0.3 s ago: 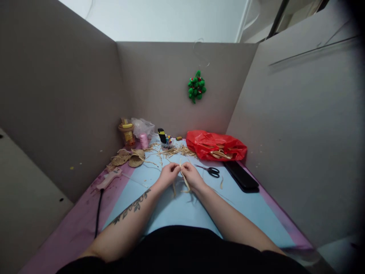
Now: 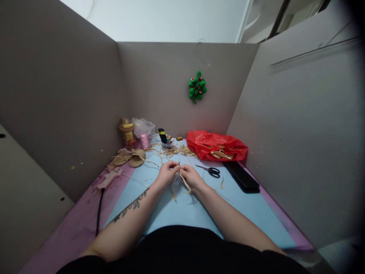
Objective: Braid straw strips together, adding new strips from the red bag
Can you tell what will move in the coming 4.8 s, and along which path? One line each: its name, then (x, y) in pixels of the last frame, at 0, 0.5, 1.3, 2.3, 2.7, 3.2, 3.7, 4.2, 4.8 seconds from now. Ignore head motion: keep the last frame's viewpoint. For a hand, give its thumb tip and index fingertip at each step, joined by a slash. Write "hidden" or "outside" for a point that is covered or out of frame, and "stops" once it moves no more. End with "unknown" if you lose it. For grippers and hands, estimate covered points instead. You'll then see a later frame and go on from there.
right hand: (178, 170)/(181, 173) (180, 169)/(183, 171) (181, 170)/(182, 170) (180, 172)/(181, 175) (175, 175)/(173, 175) (178, 168)/(181, 168) (181, 168)/(182, 172) stops

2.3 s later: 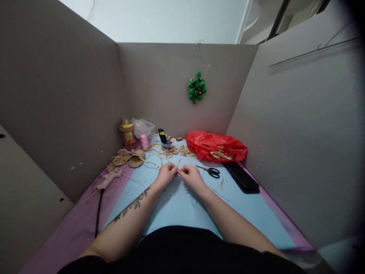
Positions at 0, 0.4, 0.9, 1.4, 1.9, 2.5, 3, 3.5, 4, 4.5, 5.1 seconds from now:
left hand: (178, 168)/(177, 171) (177, 168)/(175, 169) (182, 168)/(180, 170) (178, 168)/(178, 171) (179, 167)/(178, 168) (180, 170)/(180, 171) (182, 171)/(184, 175) (181, 169)/(182, 167) (180, 172)/(180, 174) (179, 170)/(178, 172) (178, 170)/(175, 171)
right hand: (180, 173)/(181, 175) (175, 175)/(173, 176) (178, 169)/(181, 169) (181, 169)/(182, 172) (180, 169)/(181, 172) (183, 168)/(183, 171) (184, 167)/(184, 169) (182, 168)/(184, 169) (182, 172)/(183, 172) (182, 172)/(183, 172) (178, 174)/(176, 177)

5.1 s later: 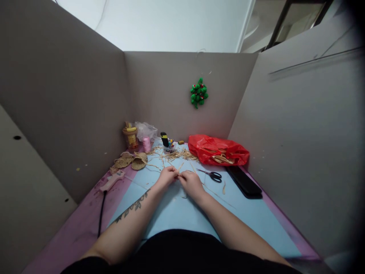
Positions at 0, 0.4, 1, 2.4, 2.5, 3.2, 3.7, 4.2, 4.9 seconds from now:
braided bunch of straw strips: (179, 175) (175, 175) (180, 173) (182, 173) (182, 173) (185, 174) (185, 176) (188, 178) (183, 173)
left hand: (180, 173)/(177, 174) (178, 172)/(175, 172) (182, 170)/(179, 172) (182, 173)/(179, 174) (182, 172)/(179, 173) (185, 175)/(185, 176) (183, 175)/(186, 177) (185, 178)/(189, 180) (182, 175)/(181, 178)
right hand: (180, 177)/(178, 180) (175, 180)/(174, 177) (181, 172)/(182, 171) (181, 172)/(184, 176) stops

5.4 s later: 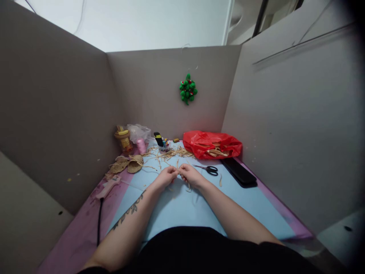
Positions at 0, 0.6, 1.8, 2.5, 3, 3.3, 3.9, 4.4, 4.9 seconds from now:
braided bunch of straw strips: (179, 171) (179, 171) (171, 174) (181, 172) (181, 175) (180, 172) (180, 174) (178, 174) (173, 170)
left hand: (179, 174)/(177, 175) (180, 172)/(177, 175) (174, 169)/(171, 172) (181, 173)/(177, 176) (182, 177)/(178, 179) (181, 173)/(177, 177) (181, 175)/(177, 178) (178, 169)/(175, 174) (171, 166)/(171, 171)
right hand: (178, 170)/(180, 172) (178, 171)/(181, 172) (173, 174)/(173, 178) (182, 166)/(184, 168) (184, 167)/(185, 170) (183, 167)/(182, 167) (185, 164)/(182, 165) (186, 158)/(183, 159) (173, 165)/(174, 170)

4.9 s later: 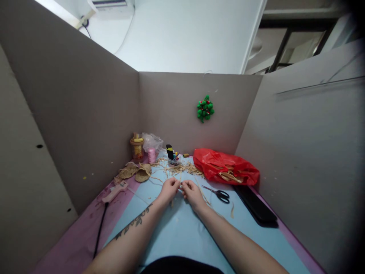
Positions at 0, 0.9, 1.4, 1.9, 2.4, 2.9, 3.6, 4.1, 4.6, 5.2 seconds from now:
left hand: (180, 182)/(179, 187) (180, 186)/(180, 190) (180, 186)/(181, 190) (184, 186)/(181, 189) (183, 187)/(180, 189) (185, 187)/(180, 192) (182, 190)/(181, 192) (180, 190)/(181, 193) (180, 191)/(181, 193) (178, 193)/(179, 194)
right hand: (182, 182)/(182, 186) (182, 186)/(184, 190) (183, 187)/(184, 191) (184, 186)/(185, 190) (183, 186)/(184, 190) (182, 186)/(184, 190) (184, 187)/(185, 191) (182, 186)/(184, 191) (182, 188)/(184, 193) (180, 191)/(183, 195)

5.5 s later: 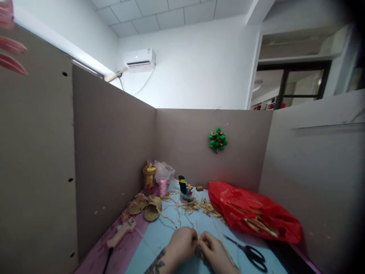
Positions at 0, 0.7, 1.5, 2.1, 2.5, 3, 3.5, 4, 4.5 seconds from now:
braided bunch of straw strips: (198, 242) (200, 239) (200, 239) (202, 234) (201, 236) (195, 232) (198, 231) (200, 236) (201, 232)
left hand: (196, 242)/(198, 244) (198, 240)/(200, 242) (199, 237)/(200, 242) (199, 233)/(200, 239) (198, 230)/(198, 234) (194, 226)/(194, 229) (195, 224)/(195, 228) (198, 229)/(199, 233) (197, 231)/(199, 232)
right hand: (198, 241)/(202, 247) (199, 238)/(203, 246) (201, 237)/(204, 245) (203, 234)/(204, 241) (203, 235)/(205, 244) (198, 241)/(192, 232) (202, 236)/(199, 229) (201, 232)/(202, 237) (204, 234)/(204, 240)

